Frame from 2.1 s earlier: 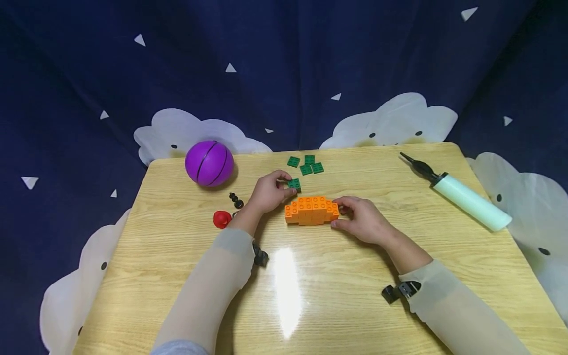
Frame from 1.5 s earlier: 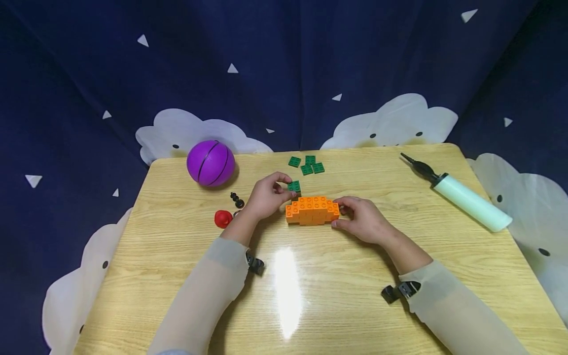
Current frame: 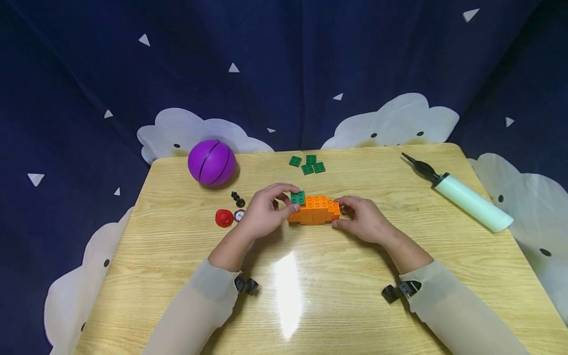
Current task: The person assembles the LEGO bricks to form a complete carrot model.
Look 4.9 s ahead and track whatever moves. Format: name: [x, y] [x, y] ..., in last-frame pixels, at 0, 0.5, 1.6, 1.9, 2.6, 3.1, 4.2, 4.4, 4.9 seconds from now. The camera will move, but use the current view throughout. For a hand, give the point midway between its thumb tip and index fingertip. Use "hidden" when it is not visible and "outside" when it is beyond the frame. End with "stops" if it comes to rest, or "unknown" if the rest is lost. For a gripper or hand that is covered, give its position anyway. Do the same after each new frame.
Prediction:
left hand: [303, 199] [304, 202] [304, 202] [304, 200] [297, 178] [293, 173] [294, 169] [295, 167] [296, 165]

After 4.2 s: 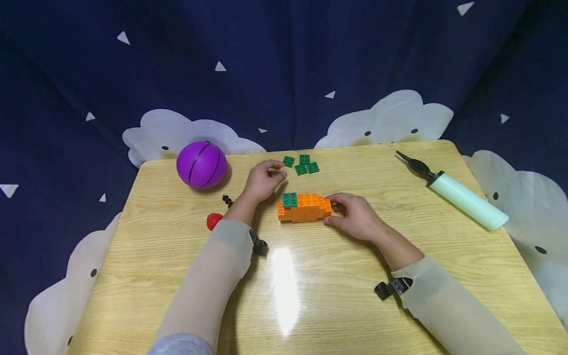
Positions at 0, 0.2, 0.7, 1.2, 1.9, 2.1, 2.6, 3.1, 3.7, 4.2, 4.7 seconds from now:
green square LEGO brick: [288, 162] [288, 162] [288, 162] [289, 161] [284, 173] [284, 174] [284, 176] [285, 175] [286, 176] [286, 177] [297, 187]
left hand: [287, 170] [288, 168] [289, 165] [290, 164] [285, 176] [285, 177] [285, 178] [287, 178] [288, 178] [289, 177] [300, 188]

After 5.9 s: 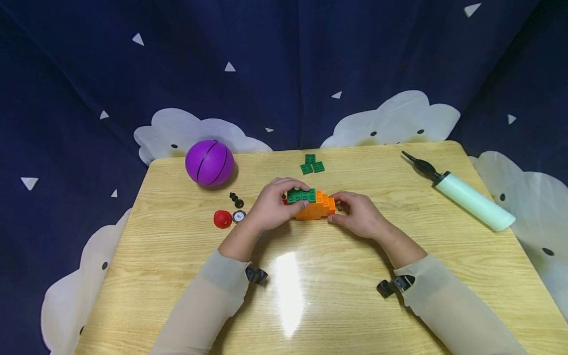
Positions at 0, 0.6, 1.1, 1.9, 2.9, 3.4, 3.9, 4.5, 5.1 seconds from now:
left hand: [311, 197] [311, 196] [306, 196] [288, 207] stops
right hand: [331, 208] [330, 208] [331, 209] [330, 209] [333, 196] [330, 186] [327, 176] [323, 168] [323, 171]

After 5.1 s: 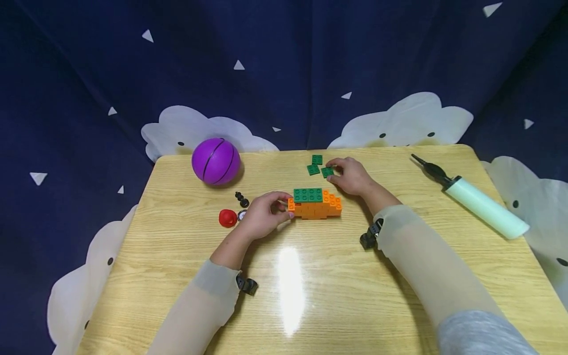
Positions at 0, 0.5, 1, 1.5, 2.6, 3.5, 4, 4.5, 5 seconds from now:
green square LEGO brick: [328, 172] [331, 175] [333, 180] [336, 181] [334, 190] [331, 194] stops
right hand: [330, 172] [333, 174] [336, 179] [337, 181] [335, 191] [329, 195] [329, 196] [331, 192] [336, 185]

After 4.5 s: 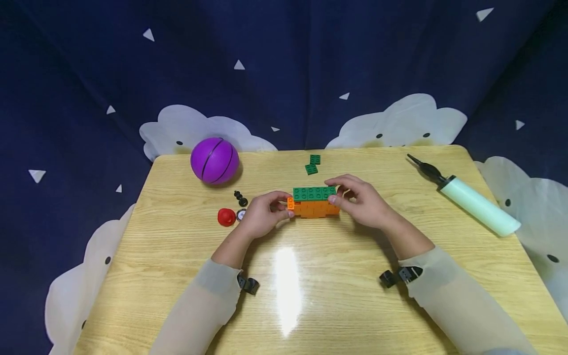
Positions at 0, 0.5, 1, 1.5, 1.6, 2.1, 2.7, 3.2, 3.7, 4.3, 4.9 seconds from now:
green square LEGO brick: [311, 169] [311, 169] [311, 169] [311, 169] [311, 169] [311, 169] [311, 168] [317, 176] [322, 176] [328, 172] [340, 169]
right hand: [330, 191] [334, 184] [332, 172] [326, 169] [325, 169] [320, 170] [317, 173] [321, 178] [326, 177] [330, 171] [340, 169]

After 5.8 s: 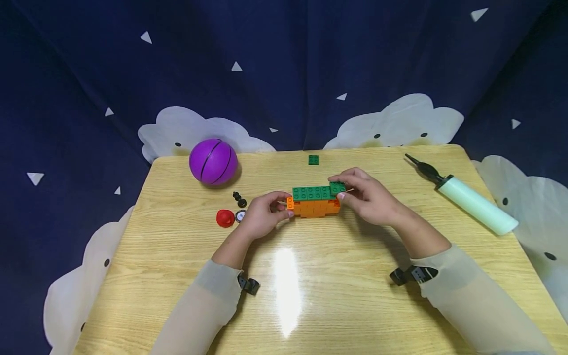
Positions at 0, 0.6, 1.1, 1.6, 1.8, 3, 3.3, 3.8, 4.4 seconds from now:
left hand: [295, 205] [295, 205] [295, 205] [297, 204] [299, 203] [296, 201] [298, 196] [300, 183] [306, 172]
right hand: [337, 187] [335, 189] [335, 189] [339, 196] [342, 203] [349, 207] stops

